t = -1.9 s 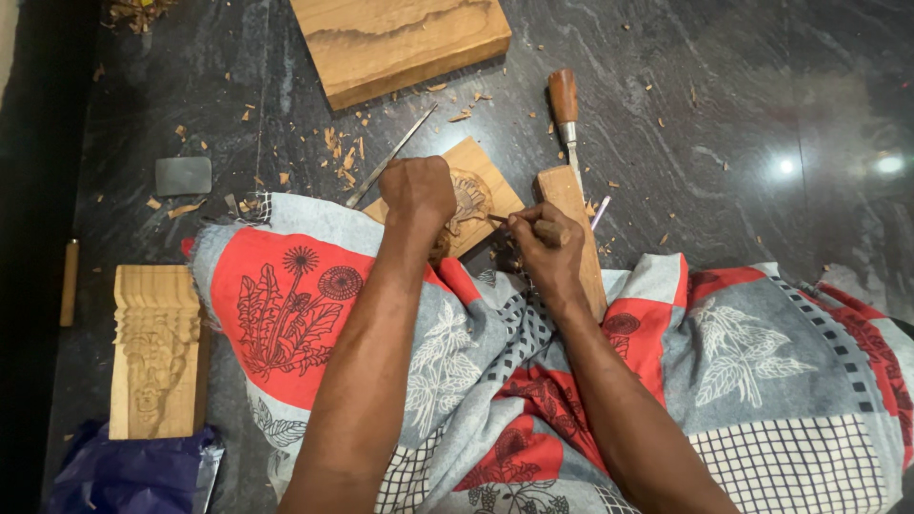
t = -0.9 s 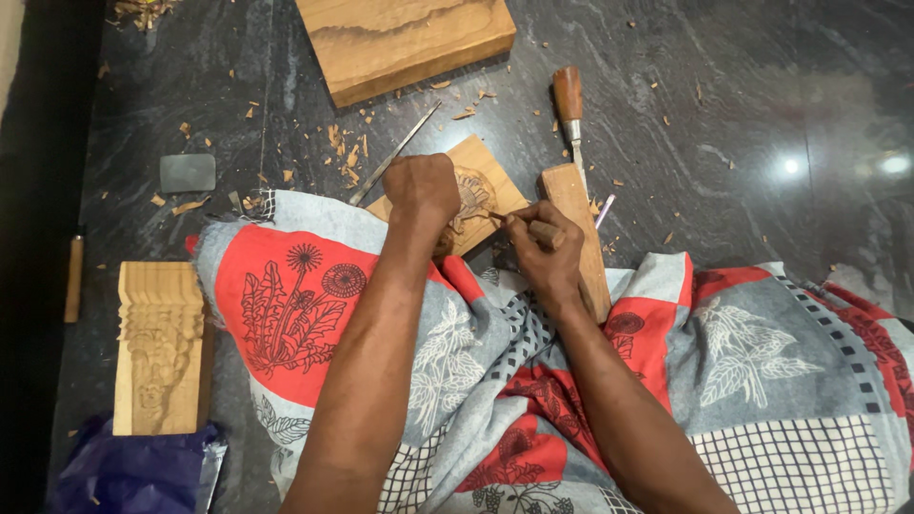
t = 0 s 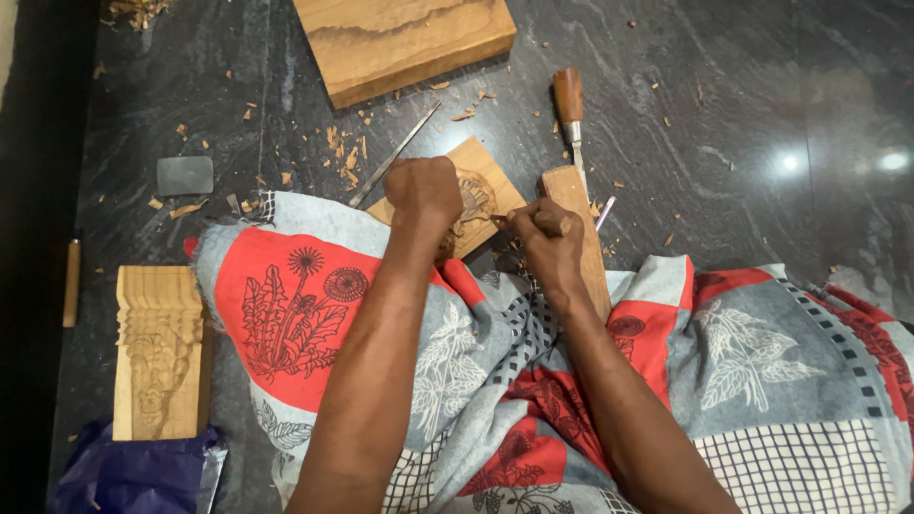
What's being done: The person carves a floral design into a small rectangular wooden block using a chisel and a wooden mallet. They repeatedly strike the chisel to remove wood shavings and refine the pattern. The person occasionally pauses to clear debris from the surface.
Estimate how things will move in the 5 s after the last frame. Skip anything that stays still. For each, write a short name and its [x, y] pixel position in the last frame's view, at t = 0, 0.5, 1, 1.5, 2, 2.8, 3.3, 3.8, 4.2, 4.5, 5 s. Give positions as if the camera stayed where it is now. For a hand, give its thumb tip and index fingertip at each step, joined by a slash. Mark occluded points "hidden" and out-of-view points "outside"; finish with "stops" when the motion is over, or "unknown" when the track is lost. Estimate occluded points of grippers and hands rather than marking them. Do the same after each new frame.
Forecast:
small chisel with dull brown wooden handle: [536, 221] [540, 209] [544, 208] [543, 207] [542, 205] [546, 198] [553, 193] [547, 197] stops
right hand: [518, 213]/[513, 221] [520, 208]/[516, 216] [523, 207]/[521, 214] [522, 205]/[520, 213] [522, 204]/[516, 214] [525, 203]/[524, 209] [547, 189]/[547, 188] [539, 196]/[536, 202] [541, 198]/[541, 202] [539, 197]/[537, 202] [533, 199]/[534, 207]

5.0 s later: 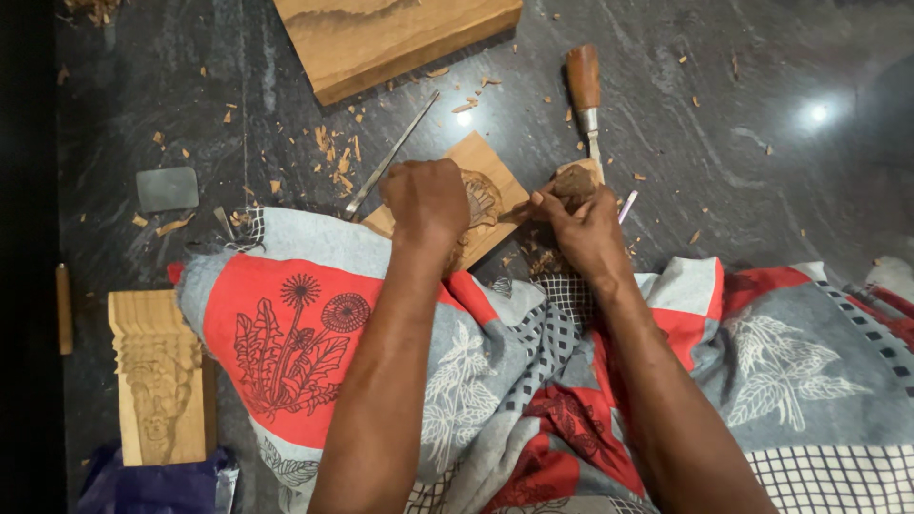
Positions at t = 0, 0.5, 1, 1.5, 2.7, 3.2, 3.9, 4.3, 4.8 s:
small chisel with dull brown wooden handle: [550, 196] [546, 199] [548, 210] [545, 210] [549, 198] [542, 194] [553, 195] [546, 192] [521, 171]
right hand: [537, 196]/[538, 203] [532, 197]/[529, 207] [530, 205]/[527, 215] [529, 204]/[529, 210] [535, 197]/[535, 203] [524, 198]/[532, 204] [537, 198]/[536, 203] [530, 198]/[545, 197] [506, 194]/[510, 190]

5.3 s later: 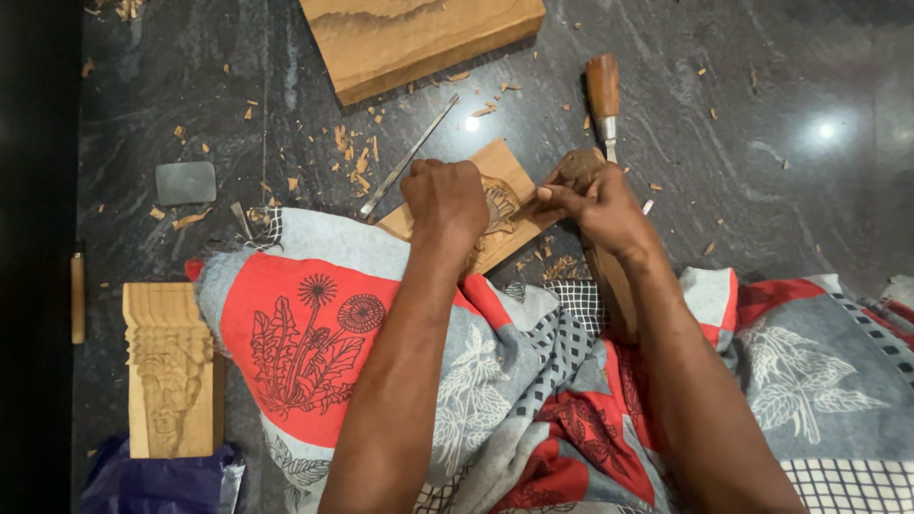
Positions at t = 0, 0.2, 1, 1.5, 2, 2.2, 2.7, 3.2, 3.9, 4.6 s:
small chisel with dull brown wooden handle: [560, 180] [556, 181] [515, 158] [546, 164] [529, 155] [509, 154] [564, 170] [560, 165] [670, 217] [672, 224]
left hand: [461, 194]/[461, 190] [464, 195]/[462, 190] [469, 193]/[464, 190] [469, 192]/[465, 187] [468, 192]/[465, 188] [471, 193]/[463, 189] [470, 188]/[464, 181] [472, 181]/[469, 178] [499, 207]/[452, 134] [442, 97]/[383, 101]
right hand: [540, 191]/[539, 195] [538, 192]/[539, 196] [510, 190]/[514, 182] [531, 187]/[535, 194] [517, 183]/[516, 188] [507, 189]/[507, 186] [540, 189]/[541, 199] [535, 183]/[539, 192] [646, 219]/[661, 217] [649, 226]/[642, 226]

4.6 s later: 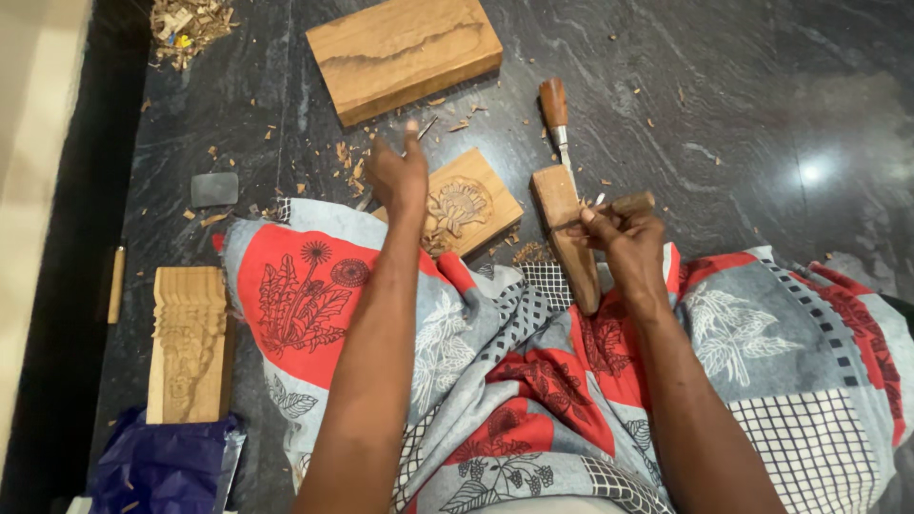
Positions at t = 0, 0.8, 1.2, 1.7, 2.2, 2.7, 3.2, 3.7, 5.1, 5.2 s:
left hand: [422, 127]/[379, 136] [370, 135]/[385, 153] [378, 130]/[395, 153] [464, 162]/[412, 129] [395, 128]/[406, 143] [400, 129]/[412, 136] [404, 134]/[416, 136] [407, 134]/[419, 136] [388, 135]/[397, 129] [388, 134]/[397, 127]
right hand: [589, 214]/[585, 215] [587, 203]/[580, 207] [584, 203]/[578, 208] [596, 198]/[583, 206] [588, 197]/[575, 203] [605, 189]/[589, 197] [593, 195]/[585, 205] [593, 196]/[590, 199] [587, 210]/[585, 212] [588, 210]/[585, 213]

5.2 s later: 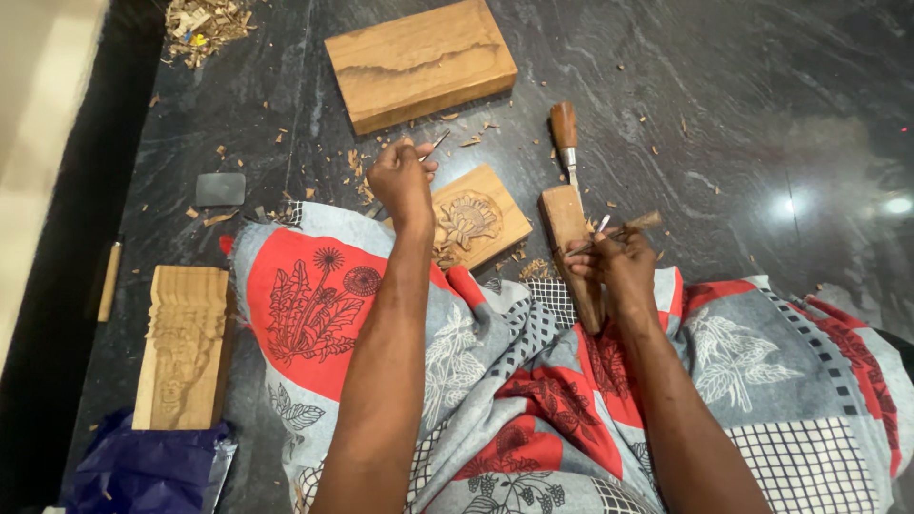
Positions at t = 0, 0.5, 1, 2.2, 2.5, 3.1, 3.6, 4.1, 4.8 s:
small chisel with dull brown wooden handle: [617, 234] [604, 217] [532, 230] [521, 167] [522, 163] [527, 162] [528, 170] [514, 156] [520, 162]
tapered wooden mallet: [571, 253] [571, 253] [571, 253] [589, 246] [636, 207] [605, 132] [599, 150] [655, 154] [658, 132]
left hand: [407, 144]/[416, 139] [483, 196]/[489, 193] [544, 230]/[546, 222] [529, 167]/[533, 159] [530, 164]/[531, 157] [530, 172]/[533, 166] [533, 175]/[537, 172] [525, 158]/[529, 148] [524, 170]/[520, 168]
right hand: [601, 232]/[597, 235] [584, 232]/[584, 226] [544, 256]/[544, 235] [578, 284]/[591, 264] [609, 263]/[630, 236] [615, 200]/[633, 129] [612, 220]/[631, 156] [639, 217]/[680, 158] [634, 204]/[684, 139]

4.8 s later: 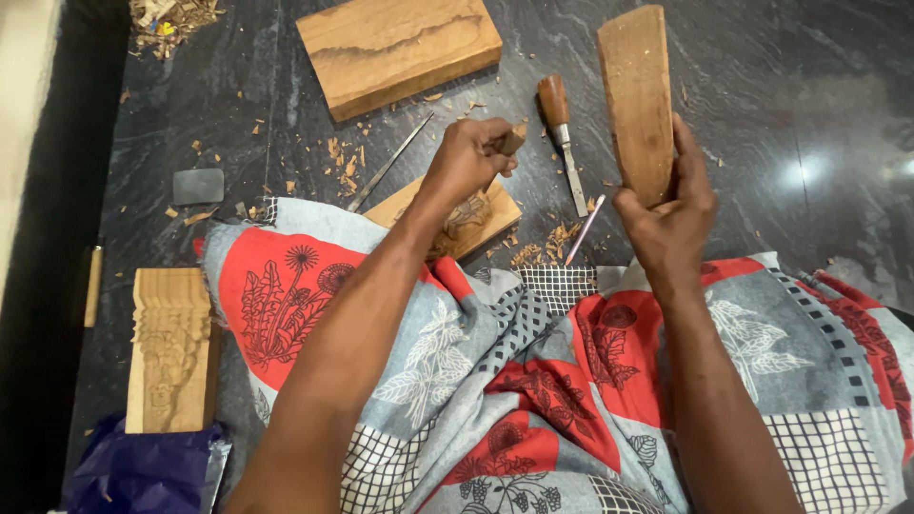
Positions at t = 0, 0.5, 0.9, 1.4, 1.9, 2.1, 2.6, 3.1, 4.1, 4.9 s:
small chisel with dull brown wooden handle: [504, 150] [513, 154] [521, 154] [453, 99] [450, 150] [445, 157] [434, 170] [455, 181] [428, 163] [429, 150]
tapered wooden mallet: [641, 114] [573, 143] [617, 138] [598, 156] [562, 185] [561, 184] [562, 185] [562, 169] [579, 158] [586, 150]
left hand: [508, 157]/[504, 156] [512, 158]/[510, 162] [519, 160]/[520, 165] [464, 110]/[467, 101] [463, 165]/[456, 157] [460, 164]/[454, 161] [455, 173]/[453, 170] [469, 181]/[468, 179] [444, 176]/[447, 148] [452, 160]/[454, 153]
right hand: [624, 189]/[675, 117] [592, 213]/[611, 139] [605, 199]/[635, 143] [590, 208]/[612, 159] [559, 234]/[576, 191] [562, 231]/[578, 190] [560, 229]/[575, 192] [563, 217]/[589, 187] [575, 224]/[628, 154] [582, 220]/[631, 153]

